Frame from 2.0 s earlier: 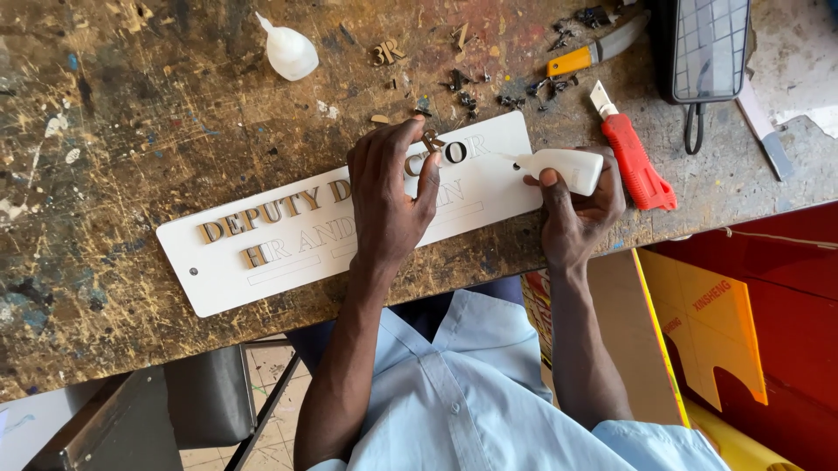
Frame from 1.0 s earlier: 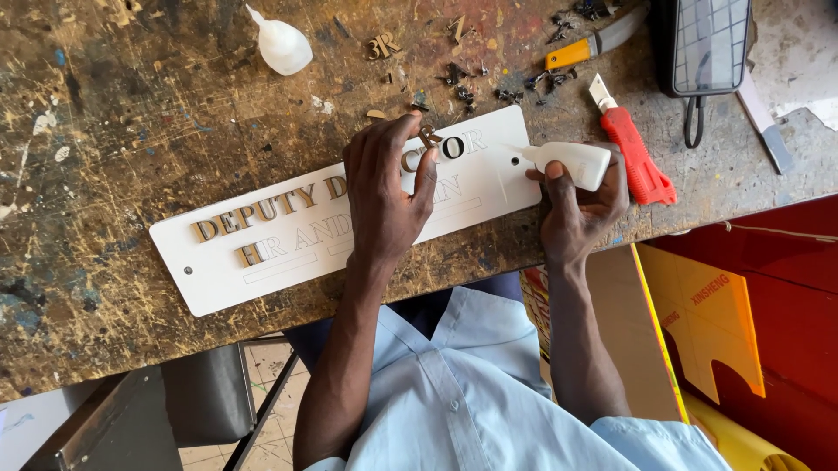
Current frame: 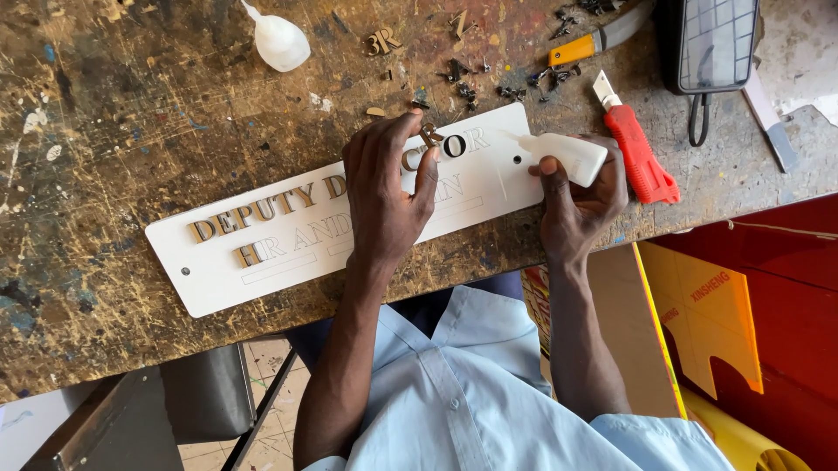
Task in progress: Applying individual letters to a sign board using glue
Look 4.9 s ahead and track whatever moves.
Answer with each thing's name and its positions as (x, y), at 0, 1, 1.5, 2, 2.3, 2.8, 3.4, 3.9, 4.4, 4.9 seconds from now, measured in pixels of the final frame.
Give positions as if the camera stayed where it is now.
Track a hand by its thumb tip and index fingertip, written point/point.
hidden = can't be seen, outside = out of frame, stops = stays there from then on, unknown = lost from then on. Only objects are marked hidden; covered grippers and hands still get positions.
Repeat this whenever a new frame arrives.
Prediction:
white plastic glue bottle: (570, 157) (520, 25) stops
gold cut-out letter R: (431, 135) (452, 154) (463, 164) (479, 161) (482, 136) stops
left hand: (433, 147)/(421, 110) (441, 159)/(440, 124) (462, 176)/(467, 131) (479, 172)/(490, 127) (471, 156)/(478, 100) stops
right hand: (545, 160)/(568, 143) (539, 54)/(576, 11) (477, 171)/(456, 149) (486, 169)/(481, 148) (491, 148)/(488, 127) (486, 148)/(479, 127) stops

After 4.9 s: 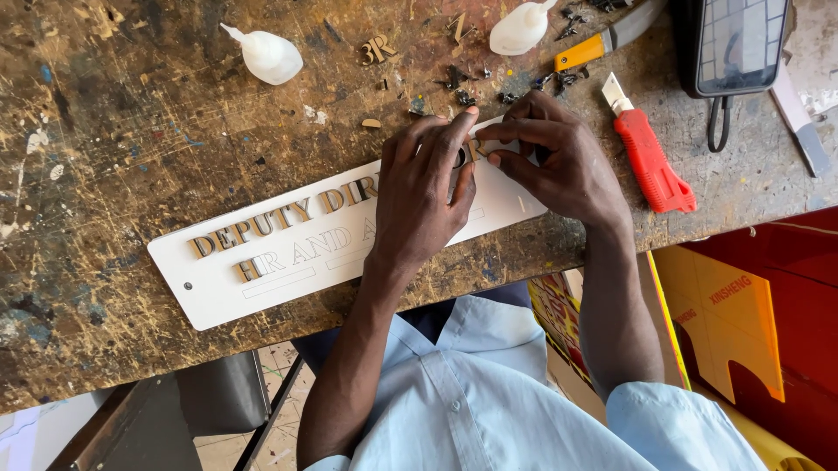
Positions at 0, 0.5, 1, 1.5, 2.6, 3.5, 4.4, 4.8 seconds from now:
left hand: (466, 162)/(473, 106) (466, 161)/(473, 107) (466, 162)/(473, 108) (466, 161)/(474, 109) (468, 160)/(471, 116) (452, 167)/(476, 144) (460, 166)/(480, 144) (458, 166)/(483, 150)
right hand: (488, 152)/(479, 135) (486, 153)/(478, 136) (486, 152)/(479, 136) (485, 153)/(478, 136) (484, 153)/(476, 137) (482, 152)/(474, 136) (482, 148)/(498, 142) (483, 150)/(493, 144)

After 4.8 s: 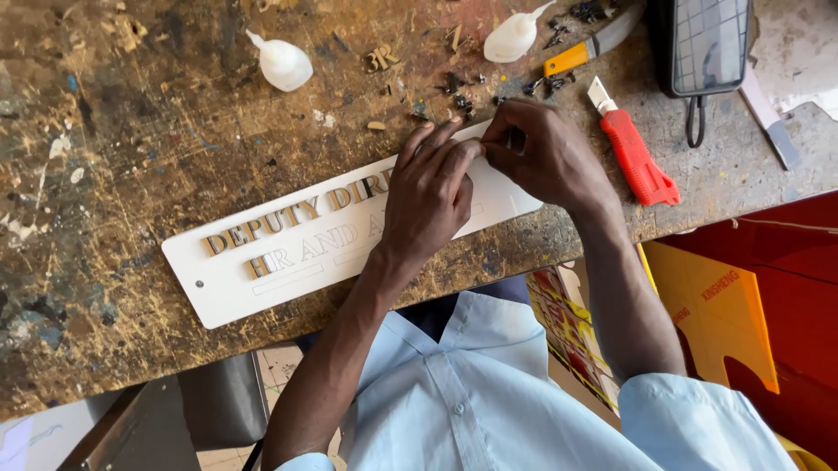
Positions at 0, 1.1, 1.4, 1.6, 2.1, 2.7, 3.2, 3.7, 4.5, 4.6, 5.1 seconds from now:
left hand: (459, 164)/(482, 149) (457, 174)/(481, 150) (460, 172)/(483, 147) (460, 170)/(483, 147) (458, 170)/(482, 145) (455, 166)/(482, 144) (451, 172)/(476, 150) (450, 180)/(471, 162) stops
right hand: (482, 149)/(491, 144) (482, 152)/(492, 146) (485, 152)/(492, 138) (487, 149)/(488, 137) (478, 144)/(485, 135) (485, 151)/(487, 138) (486, 146)/(489, 140) (485, 148)/(489, 142) (502, 167)/(476, 151) (502, 169)/(474, 153) (502, 175)/(479, 151)

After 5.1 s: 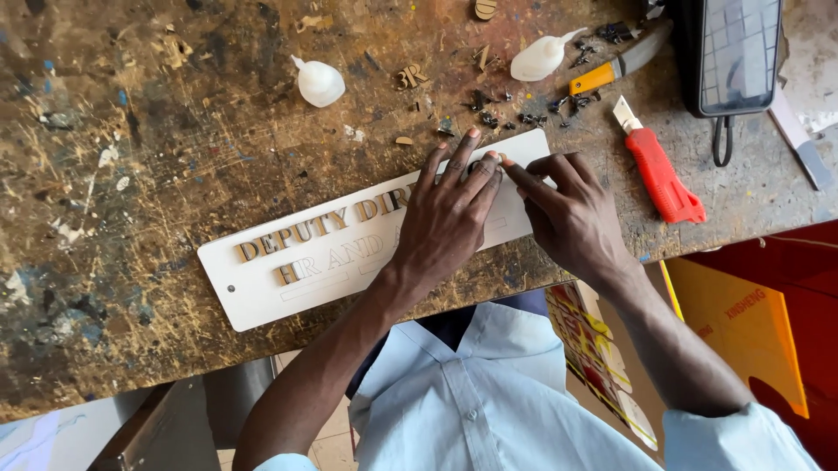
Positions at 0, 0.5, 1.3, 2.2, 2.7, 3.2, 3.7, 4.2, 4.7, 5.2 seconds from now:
gold cut-out letter A: hidden hidden hidden hidden hidden hidden hidden hidden (442, 138) (425, 154)
left hand: (476, 197)/(494, 178) (475, 199)/(495, 176) (479, 193)/(497, 173) (477, 200)/(498, 170) (461, 206)/(481, 171) (380, 219)/(384, 186) (452, 148)/(455, 121) (490, 102)/(479, 79) (437, 140)/(440, 133) (420, 165)/(419, 162)
right hand: (526, 189)/(504, 166) (528, 188)/(498, 168) (528, 193)/(507, 163) (529, 191)/(507, 168) (531, 190)/(507, 169) (551, 166)/(544, 157) (570, 148)/(604, 166) (578, 154)/(599, 201) (536, 148)/(547, 135) (431, 162)/(430, 151)

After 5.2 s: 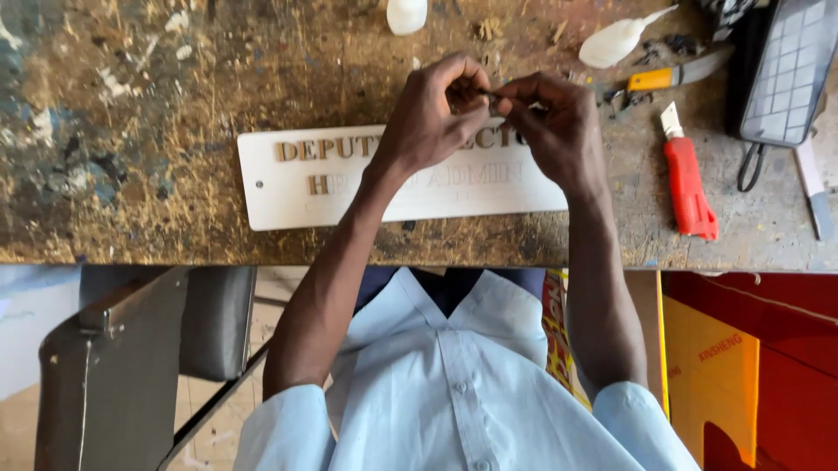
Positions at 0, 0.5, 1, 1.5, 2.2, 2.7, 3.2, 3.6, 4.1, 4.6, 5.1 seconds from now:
gold cut-out letter A: (491, 96) (503, 41) (512, 30) (521, 28) (516, 27) (515, 28) (495, 31) (502, 45) (488, 56) (468, 116) (500, 154)
left hand: (482, 105)/(483, 101) (493, 48)/(499, 41) (506, 40)/(510, 22) (521, 47)/(523, 28) (506, 46)/(510, 20) (508, 33)/(514, 22) (495, 40)/(505, 14) (497, 54)/(506, 31) (481, 74)/(484, 35) (459, 131)/(467, 97) (489, 169)/(500, 142)
right hand: (494, 105)/(494, 96) (508, 46)/(504, 35) (512, 39)/(511, 26) (526, 36)/(521, 30) (520, 36)/(509, 10) (505, 48)/(512, 6) (533, 31)/outside (505, 52)/(511, 39) (494, 75)/(493, 49) (473, 126)/(476, 117) (506, 163)/(505, 154)

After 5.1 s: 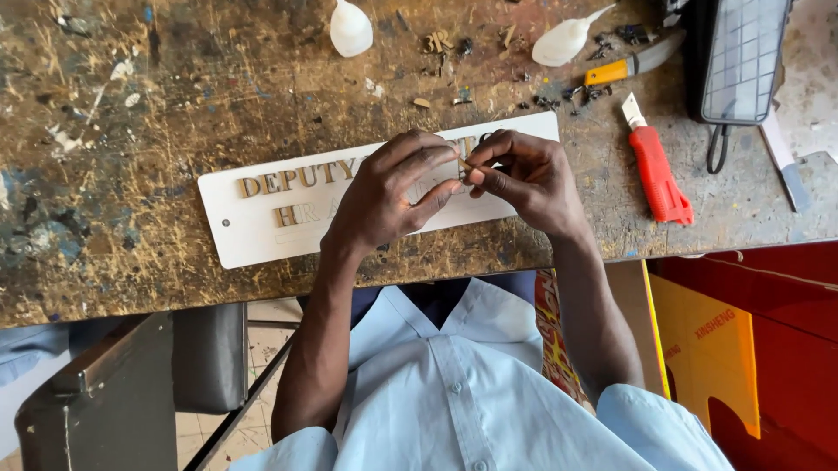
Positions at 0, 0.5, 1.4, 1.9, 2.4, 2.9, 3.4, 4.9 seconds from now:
gold cut-out letter A: (463, 166) (336, 201) (401, 198) (401, 198) (380, 206) (333, 211) hidden (331, 204)
left hand: (455, 183)/(461, 154) (338, 219)/(326, 194) (392, 211)/(389, 182) (310, 194)/(327, 181) (290, 208)/(295, 198) (326, 215)/(325, 211) (371, 190)/(377, 176) (449, 53)/(457, 17)
right hand: (471, 174)/(470, 164) (462, 175)/(462, 159) (536, 152)/(537, 147) (497, 133)/(494, 131) (381, 204)/(374, 194) (339, 214)/(324, 177) (398, 182)/(390, 166) (462, 35)/(457, 22)

